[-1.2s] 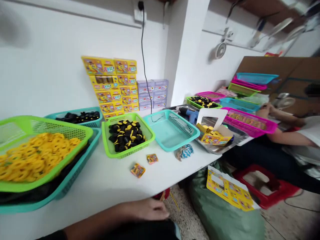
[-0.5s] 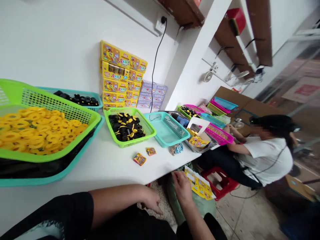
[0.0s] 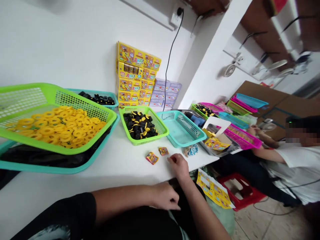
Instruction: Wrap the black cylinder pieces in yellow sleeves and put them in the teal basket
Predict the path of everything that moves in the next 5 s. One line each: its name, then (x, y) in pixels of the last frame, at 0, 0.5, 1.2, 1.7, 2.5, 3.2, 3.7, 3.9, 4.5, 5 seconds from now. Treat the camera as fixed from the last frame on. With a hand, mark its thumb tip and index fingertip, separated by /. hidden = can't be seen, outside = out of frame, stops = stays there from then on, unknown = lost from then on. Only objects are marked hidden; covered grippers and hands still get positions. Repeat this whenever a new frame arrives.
stack of yellow printed sleeves: (152, 158) (153, 160) (162, 160) (161, 162) (162, 162) (162, 160) (160, 159) (160, 160) (158, 159) (156, 159)
left hand: (176, 205)/(171, 205) (154, 162)/(152, 158) (166, 161)/(162, 160) (165, 162)/(164, 161) (166, 154)/(162, 156) (167, 163)/(162, 161) (165, 161)/(161, 163) (165, 162)/(161, 165) (162, 158)/(157, 159) (159, 155)/(155, 157)
right hand: (169, 158)/(169, 160) (154, 164)/(158, 163) (166, 157)/(166, 160) (166, 156)/(167, 162) (169, 157)/(167, 158) (165, 163)/(165, 157) (166, 162)/(163, 160) (166, 163)/(164, 163) (180, 158)/(178, 158) (184, 153)/(181, 153)

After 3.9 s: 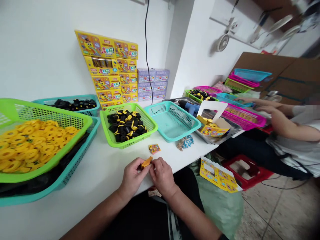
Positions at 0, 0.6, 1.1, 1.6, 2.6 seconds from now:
stack of yellow printed sleeves: (147, 162) (145, 161) (144, 161) (141, 160) (134, 162)
blue and white printed bundle: (185, 143) (185, 143) (185, 143) (185, 143) (150, 158)
left hand: (150, 165)/(148, 168) (149, 160)/(144, 161) (146, 156)/(142, 159) (140, 151)/(140, 156) (107, 147)/(106, 155)
right hand: (153, 165)/(151, 165) (172, 155)/(169, 155) (175, 149)/(174, 149) (155, 151)/(154, 153) (148, 168)/(147, 159)

